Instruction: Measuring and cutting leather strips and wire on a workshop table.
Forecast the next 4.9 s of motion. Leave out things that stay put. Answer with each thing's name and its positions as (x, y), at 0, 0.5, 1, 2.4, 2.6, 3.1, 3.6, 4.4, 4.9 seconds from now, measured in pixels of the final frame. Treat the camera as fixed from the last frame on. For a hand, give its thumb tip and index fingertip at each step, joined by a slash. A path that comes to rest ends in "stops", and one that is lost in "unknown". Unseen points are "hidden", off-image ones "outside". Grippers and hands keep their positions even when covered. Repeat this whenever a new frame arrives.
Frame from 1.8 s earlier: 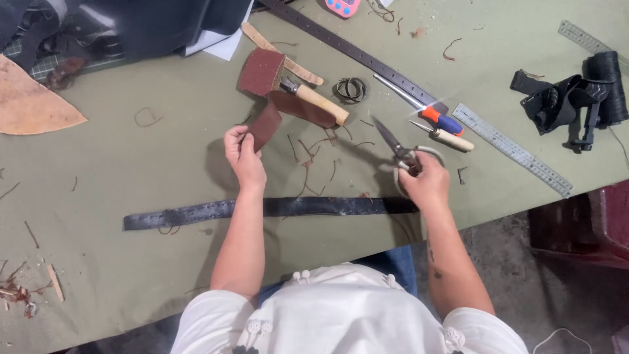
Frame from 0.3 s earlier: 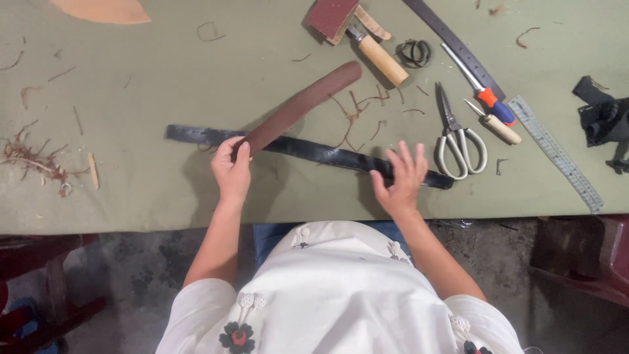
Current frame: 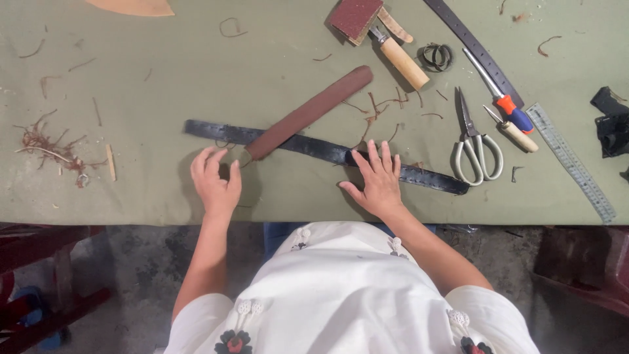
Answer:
black leather strip: (326, 150) (326, 150) (326, 150) (326, 150) (326, 150) (326, 150) (326, 150) (326, 150) (341, 162)
left hand: (234, 161)/(225, 151) (233, 164)/(229, 160) (232, 164)/(233, 164) (229, 158)/(211, 152) (231, 161)/(214, 150) (229, 163)/(212, 154) (226, 168)/(214, 159) (233, 169)/(225, 162) (235, 170)/(229, 163)
right hand: (340, 184)/(354, 152) (341, 186)/(352, 159) (349, 180)/(356, 168) (425, 203)/(428, 187) (426, 201)/(429, 188) (429, 197)/(433, 186) (423, 200)/(430, 186) (446, 194)/(451, 179) (449, 191)/(454, 180)

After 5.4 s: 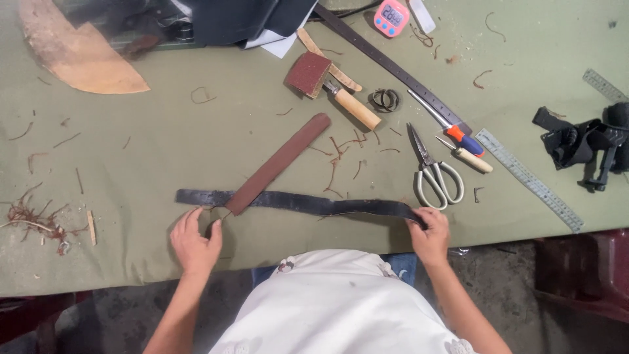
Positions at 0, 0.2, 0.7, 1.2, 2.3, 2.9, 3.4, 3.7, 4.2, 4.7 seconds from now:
left hand: (216, 223)/(202, 210) (272, 217)/(249, 193) (280, 210)/(268, 192) stops
right hand: (410, 218)/(410, 213) (371, 221)/(375, 221) (352, 221)/(362, 222) (353, 222)/(362, 222) (358, 223)/(371, 211) (357, 222)/(373, 206) (365, 223)/(377, 190) (365, 224)/(375, 190) (372, 224)/(380, 193) (486, 147)/(523, 128)

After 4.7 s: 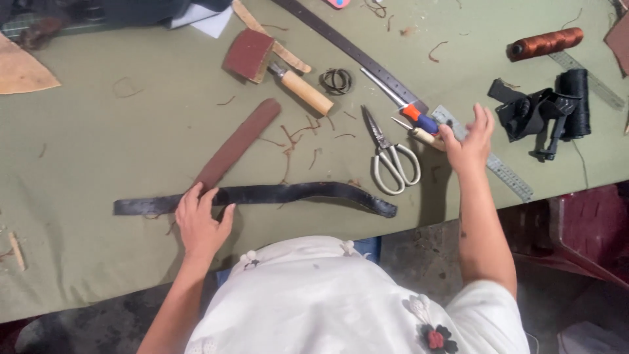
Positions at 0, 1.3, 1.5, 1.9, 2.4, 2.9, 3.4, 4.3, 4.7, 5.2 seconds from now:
spool of copper-brown thread: (545, 44) (545, 52) (538, 60) (481, 66) (286, 215) (240, 286) (218, 275) (223, 293) (236, 297) (244, 292)
left hand: (232, 207)/(216, 191) (237, 203)/(220, 190) (235, 203)/(219, 190) (234, 206)/(219, 192) (231, 210)/(218, 198) (245, 229)/(239, 212) (260, 239)/(258, 226) (264, 243)/(250, 228) (269, 239)/(255, 228) (263, 234)/(257, 226)
right hand: (441, 126)/(476, 105) (530, 63)/(561, 51) (537, 71)/(532, 71) (495, 67)/(482, 63) (328, 179)/(342, 160) (300, 220)/(306, 208) (297, 217)/(304, 202) (293, 225)/(299, 205) stops

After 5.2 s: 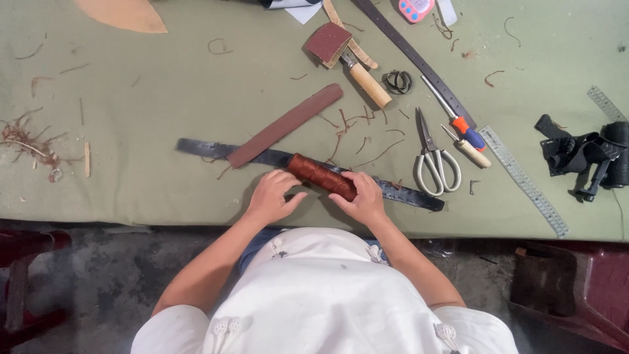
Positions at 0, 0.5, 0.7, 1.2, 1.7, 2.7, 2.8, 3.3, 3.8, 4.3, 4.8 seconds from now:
spool of copper-brown thread: (323, 177) (323, 176) (324, 177) (323, 177) (324, 176) (305, 175) (305, 175) (308, 175) (319, 171) stops
left hand: (304, 193)/(300, 185) (301, 188)/(299, 183) (301, 188)/(299, 182) (297, 189)/(295, 185) (295, 188)/(293, 183) (296, 187)/(293, 183) (296, 187)/(292, 183) (315, 193)/(301, 166) (327, 191)/(318, 154) (277, 145)/(253, 123) (282, 146)/(267, 130)
right hand: (331, 195)/(343, 176) (332, 194)/(343, 175) (332, 193)/(343, 175) (332, 194)/(344, 176) (333, 194)/(344, 175) (314, 193)/(319, 173) (315, 193)/(320, 174) (338, 197)/(345, 174) (340, 203)/(345, 181) (349, 199)/(354, 173) (347, 205)/(348, 179)

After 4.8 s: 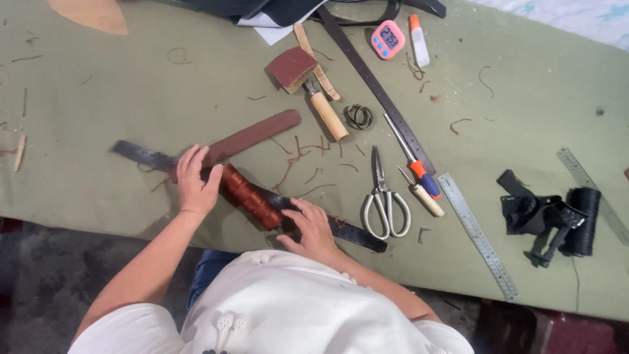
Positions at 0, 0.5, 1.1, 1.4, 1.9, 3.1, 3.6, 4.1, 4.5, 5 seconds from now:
spool of copper-brown thread: (250, 198) (241, 202) (236, 198) (237, 198) (240, 198) (243, 198) (241, 195) (241, 194) (234, 190) (221, 188)
left hand: (220, 167)/(206, 148) (218, 176)/(210, 176) (215, 180)/(210, 173) (223, 182)/(213, 172) (223, 184)/(214, 173) (224, 183)/(215, 173) (224, 181)/(214, 171) (222, 181)/(213, 170) (216, 176)/(206, 166) (199, 172)/(192, 165)
right hand: (278, 239)/(283, 212) (274, 233)/(281, 215) (272, 229)/(281, 215) (273, 229)/(283, 219) (274, 229)/(283, 219) (273, 229)/(283, 220) (273, 227)/(282, 219) (272, 226)/(282, 218) (266, 222)/(276, 213) (261, 219)/(267, 210)

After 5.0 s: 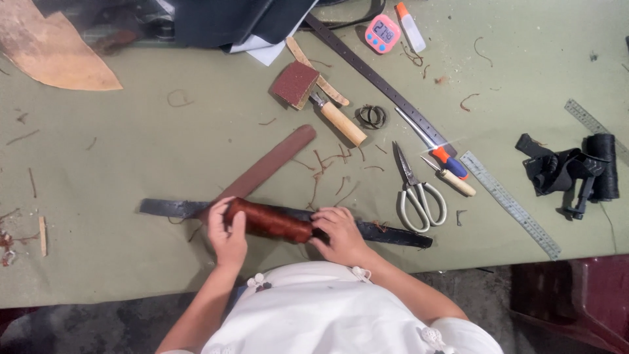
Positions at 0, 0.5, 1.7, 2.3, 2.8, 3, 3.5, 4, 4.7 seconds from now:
spool of copper-brown thread: (269, 221) (269, 219) (235, 202) (226, 205) (265, 210) (250, 204) (204, 190) (195, 193) (174, 195)
left hand: (240, 210)/(232, 205) (284, 218)/(274, 207) (249, 196)/(238, 184) (229, 189)/(227, 185) (275, 197)/(267, 190) (259, 191)/(250, 184) (202, 176)/(197, 171) (191, 178)/(181, 174) (155, 175)/(163, 172)
right hand: (310, 241)/(314, 229) (293, 250)/(294, 229) (331, 220)/(330, 236) (353, 197)/(351, 205) (287, 257)/(287, 250) (300, 237)/(308, 252) (308, 235)/(322, 253) (337, 217)/(358, 234) (394, 191)/(404, 212)

